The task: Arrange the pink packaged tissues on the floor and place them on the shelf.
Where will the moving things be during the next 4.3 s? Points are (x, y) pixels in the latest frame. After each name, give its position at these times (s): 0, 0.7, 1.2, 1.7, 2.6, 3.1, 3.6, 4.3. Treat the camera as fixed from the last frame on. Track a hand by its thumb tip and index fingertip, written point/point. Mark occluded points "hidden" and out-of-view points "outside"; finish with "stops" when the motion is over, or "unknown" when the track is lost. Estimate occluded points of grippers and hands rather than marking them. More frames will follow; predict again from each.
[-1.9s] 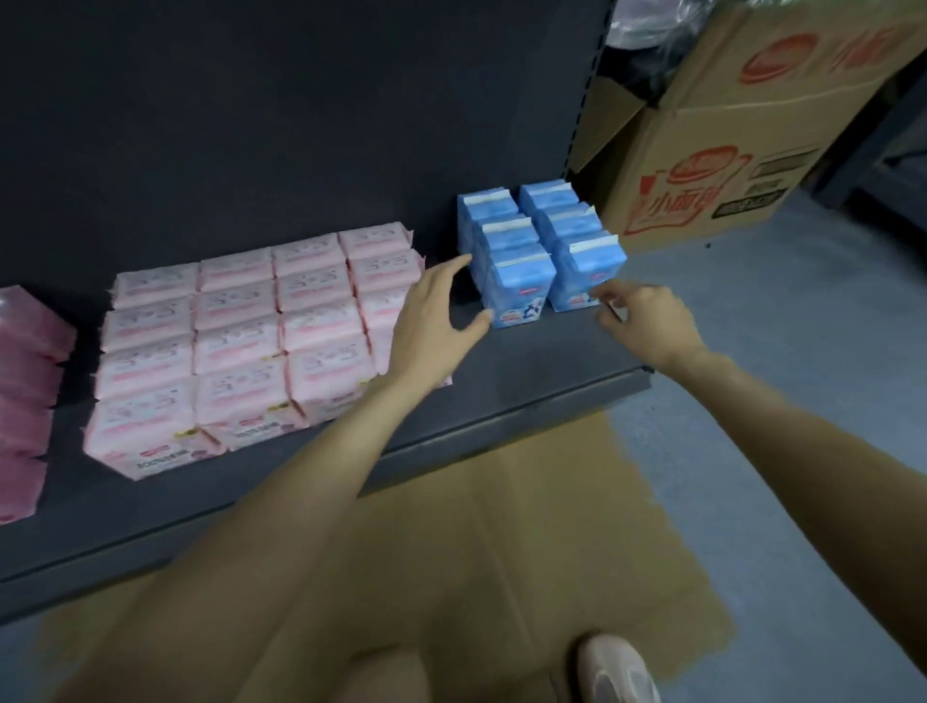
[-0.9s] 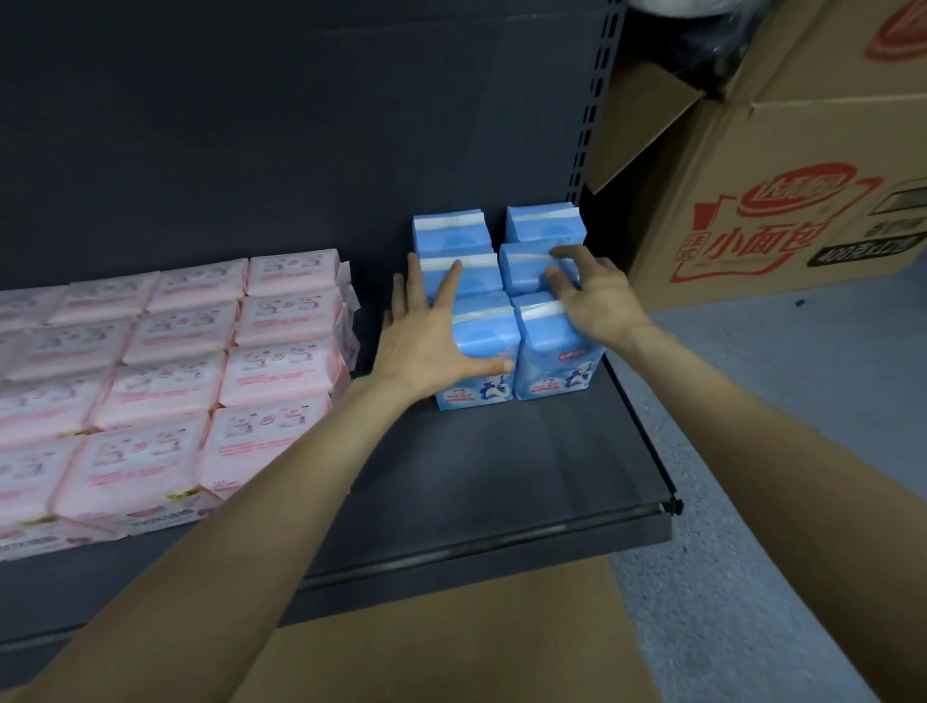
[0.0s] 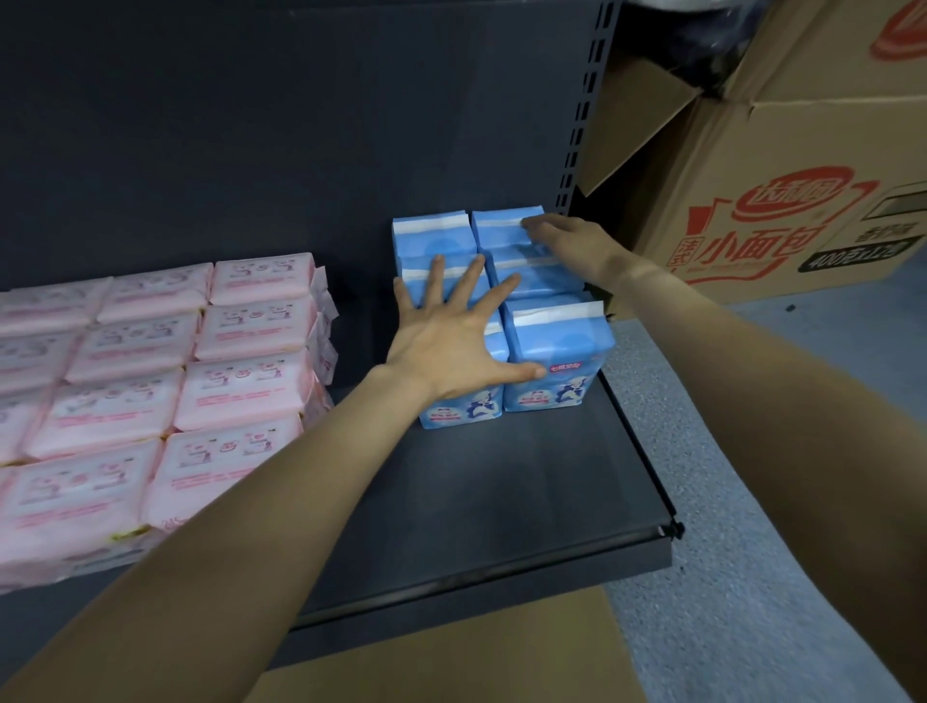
left hand: (543, 368)/(514, 267) (459, 410)/(437, 287) (458, 396)/(442, 285) (457, 340)/(452, 242) unknown
right hand: (524, 224)/(520, 220) (547, 384)/(551, 274) (552, 384)/(553, 275) (615, 416)/(620, 266) unknown

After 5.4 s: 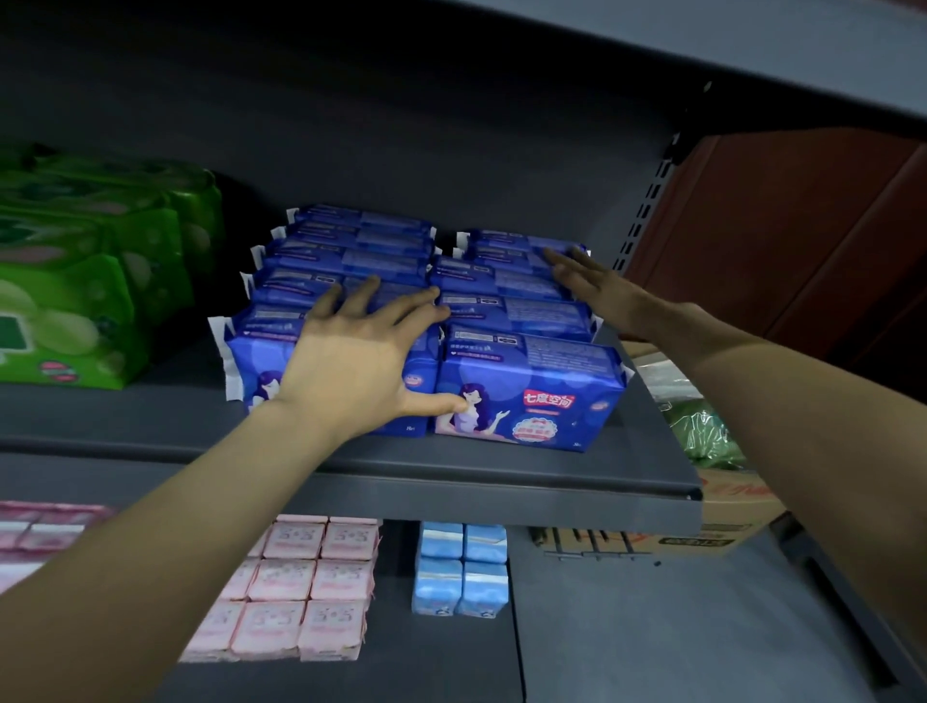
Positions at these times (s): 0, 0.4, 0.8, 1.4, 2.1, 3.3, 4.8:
row of dark blue pad packs: (521, 326) (512, 321) (507, 321) (501, 319) (522, 300) stops
row of green pad packs: (80, 268) (80, 268) (80, 268) (80, 268) (80, 268) outside (44, 241)
left hand: (465, 403)/(434, 313) (464, 399)/(433, 310) (384, 435)/(352, 306) (350, 391)/(331, 278) (184, 441)/(205, 395) outside outside
right hand: (544, 281)/(536, 230) (503, 243)/(509, 234) (509, 432)/(538, 309) (490, 405)/(514, 307) (410, 474)/(397, 410) outside (17, 176)/(56, 173)

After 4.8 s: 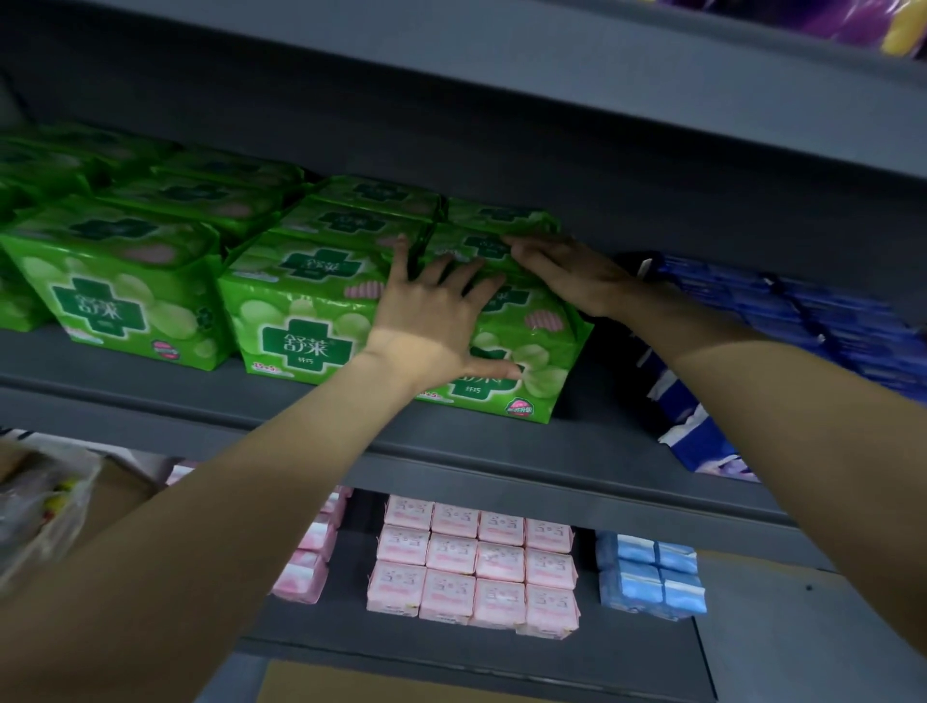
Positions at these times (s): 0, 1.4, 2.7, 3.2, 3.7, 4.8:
row of green pad packs: (29, 196) (29, 196) (55, 232) (7, 223) (83, 238) (28, 221)
row of green pad packs: (152, 246) (152, 246) (169, 248) (159, 245) (186, 252) (211, 251)
left hand: (523, 366)/(502, 263) outside outside outside (70, 181)/(122, 154) (14, 303)/(69, 189)
right hand: (515, 249)/(504, 236) outside outside/(41, 232) outside/(40, 213) outside/(71, 199) (159, 329)/(141, 226)

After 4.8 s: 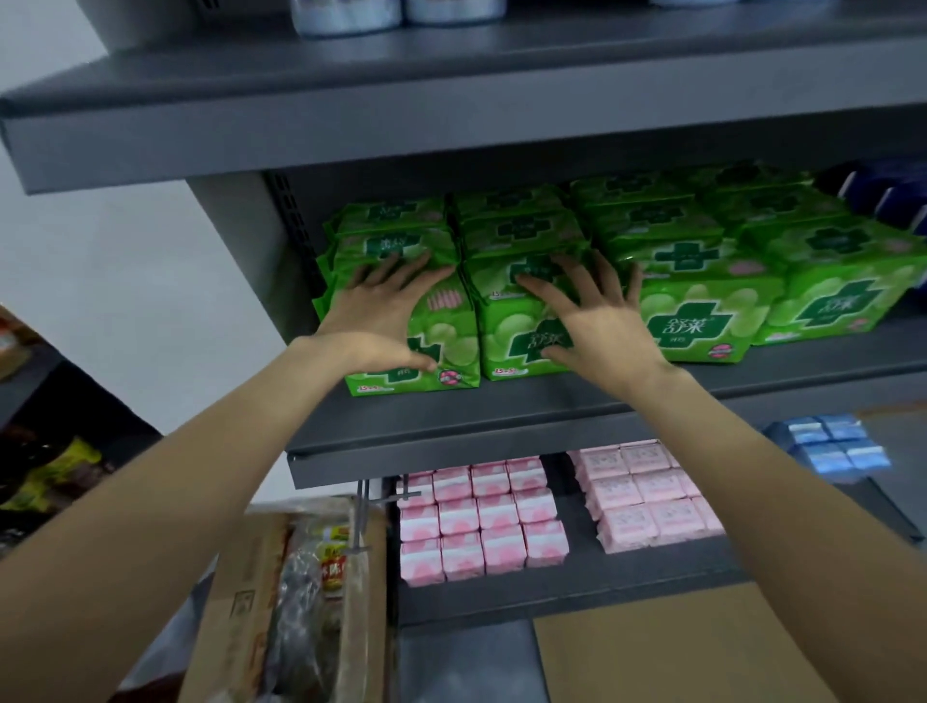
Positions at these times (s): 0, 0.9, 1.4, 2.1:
row of green pad packs: (524, 278) (535, 273) (542, 272) (546, 272)
left hand: (439, 366)/(451, 258) (581, 333)/(564, 251) (594, 315)/(588, 256) (575, 332)/(570, 274)
right hand: (549, 351)/(524, 270) (650, 329)/(700, 266) (665, 322)/(695, 250) (763, 339)/(808, 255)

